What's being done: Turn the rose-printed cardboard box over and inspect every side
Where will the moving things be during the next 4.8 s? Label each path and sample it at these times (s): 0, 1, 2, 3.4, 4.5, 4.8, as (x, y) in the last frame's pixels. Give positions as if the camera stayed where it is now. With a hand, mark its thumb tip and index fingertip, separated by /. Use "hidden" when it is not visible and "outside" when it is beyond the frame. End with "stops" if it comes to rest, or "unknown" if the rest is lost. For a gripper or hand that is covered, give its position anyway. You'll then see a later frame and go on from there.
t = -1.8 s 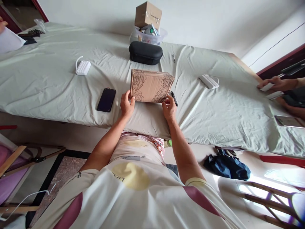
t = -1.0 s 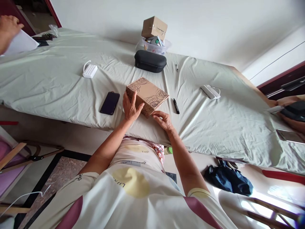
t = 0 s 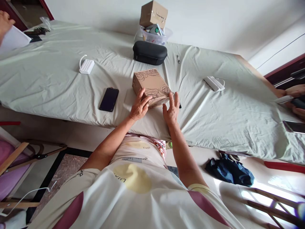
rose-printed cardboard box: (152, 87) (154, 85) (150, 84) (157, 85) (157, 91) (159, 88)
left hand: (148, 103)/(152, 96) (139, 98)/(138, 96) (140, 99)/(141, 89) (142, 100)/(143, 99) (146, 102)/(148, 95) (149, 104)/(151, 97)
right hand: (163, 103)/(169, 92) (158, 106)/(157, 110) (160, 105)/(160, 104) (169, 102)/(176, 93) (167, 103)/(170, 94) (151, 106)/(151, 97)

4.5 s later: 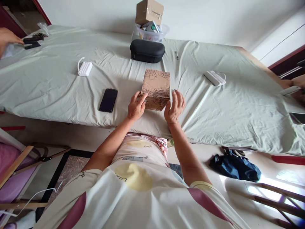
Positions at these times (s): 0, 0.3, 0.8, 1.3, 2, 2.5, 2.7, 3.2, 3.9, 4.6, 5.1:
rose-printed cardboard box: (156, 89) (158, 86) (155, 87) (156, 86) (152, 84) (154, 83) stops
left hand: (145, 101)/(147, 94) (149, 103)/(151, 96) (145, 100)/(146, 93) (142, 98)/(142, 97) (148, 105)/(151, 93) (149, 103)/(152, 92) (151, 102)/(156, 91) (152, 102)/(156, 91) (146, 105)/(148, 97) (144, 103)/(144, 102) (142, 99)/(140, 100)
right hand: (166, 101)/(169, 91) (151, 105)/(150, 95) (164, 101)/(163, 92) (166, 101)/(165, 93) (155, 105)/(158, 106) (157, 104)/(159, 93) (153, 105)/(153, 95) (164, 101)/(172, 88) (159, 104)/(163, 92) (158, 105)/(155, 103) (158, 106)/(155, 106)

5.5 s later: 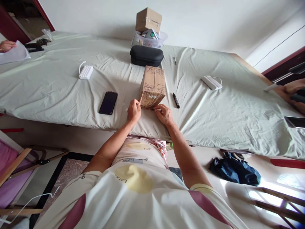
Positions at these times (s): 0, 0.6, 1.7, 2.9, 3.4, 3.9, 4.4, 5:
left hand: (138, 102)/(138, 105) (138, 102)/(140, 101) (141, 104)/(145, 99) (143, 106)/(148, 98) (143, 106)/(148, 98) (143, 106)/(150, 98) (140, 103)/(136, 95) (139, 104)/(137, 98)
right hand: (155, 110)/(152, 109) (150, 113)/(150, 113) (160, 105)/(161, 102) (161, 105)/(163, 96) (160, 104)/(162, 97) (164, 102)/(162, 97) (156, 106)/(159, 101) (161, 107)/(159, 102)

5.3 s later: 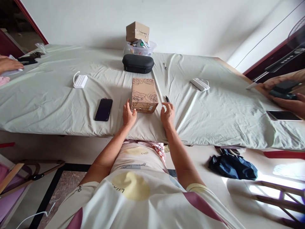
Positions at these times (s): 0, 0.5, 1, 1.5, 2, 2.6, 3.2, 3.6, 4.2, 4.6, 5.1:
black marker pen: (169, 102) (166, 103) (166, 105) (170, 104) (156, 110) (155, 113) (151, 112) (154, 114) (158, 116) (168, 94) (165, 98)
left hand: (134, 107)/(129, 99) (144, 109)/(142, 99) (150, 102)/(152, 95) (143, 106)/(143, 96) (140, 103)/(145, 97) (141, 104)/(144, 97) (140, 104)/(143, 97) (140, 104)/(144, 97) (140, 104)/(144, 97) (139, 105)/(144, 97) (119, 103)/(114, 95)
right hand: (163, 108)/(161, 103) (164, 109)/(163, 107) (163, 106)/(164, 104) (171, 103)/(171, 102) (152, 117)/(152, 113) (152, 117)/(150, 115) (150, 116)/(147, 115) (152, 116)/(150, 115) (155, 116)/(153, 116) (166, 98)/(163, 98) (162, 102)/(163, 100)

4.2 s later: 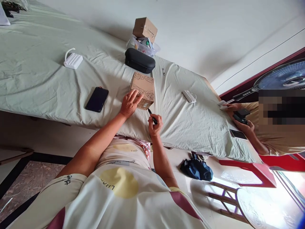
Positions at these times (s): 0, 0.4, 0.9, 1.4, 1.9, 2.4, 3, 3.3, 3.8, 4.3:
black marker pen: (152, 116) (166, 98) (160, 101) (161, 103) stops
black smartphone: (97, 99) (97, 99) (97, 99) (99, 97) (104, 100) (142, 116) (143, 116) (140, 115) (110, 98) (100, 99)
left hand: (137, 101)/(142, 95) (136, 102)/(143, 95) (116, 95)/(112, 86) (104, 104)/(90, 98) (106, 111)/(94, 101) (143, 128)/(130, 110) (142, 133)/(132, 112) (141, 131)/(130, 112) (115, 111)/(102, 98) (103, 106)/(91, 95)
right hand: (150, 117)/(148, 116) (162, 102)/(160, 101) (157, 104)/(158, 103) (143, 107)/(145, 106) (151, 113)/(148, 112) (135, 136)/(135, 129) (137, 136)/(139, 121) (135, 134)/(138, 121) (145, 107)/(143, 101) (147, 103)/(152, 93)

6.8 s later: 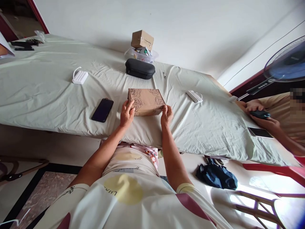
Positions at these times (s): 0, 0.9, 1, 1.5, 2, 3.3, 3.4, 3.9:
rose-printed cardboard box: (146, 102) (147, 100) (147, 99) (147, 98) (145, 97) (139, 99) stops
left hand: (134, 107)/(133, 101) (134, 109)/(127, 103) (138, 109)/(127, 103) (139, 103)/(126, 97) (129, 109)/(128, 106) (136, 107)/(125, 98) stops
right hand: (165, 105)/(162, 107) (163, 108)/(167, 104) (158, 109)/(167, 103) (158, 107)/(165, 103) (154, 110)/(155, 108) (147, 111)/(150, 115) (148, 111)/(151, 112) (148, 109)/(153, 100)

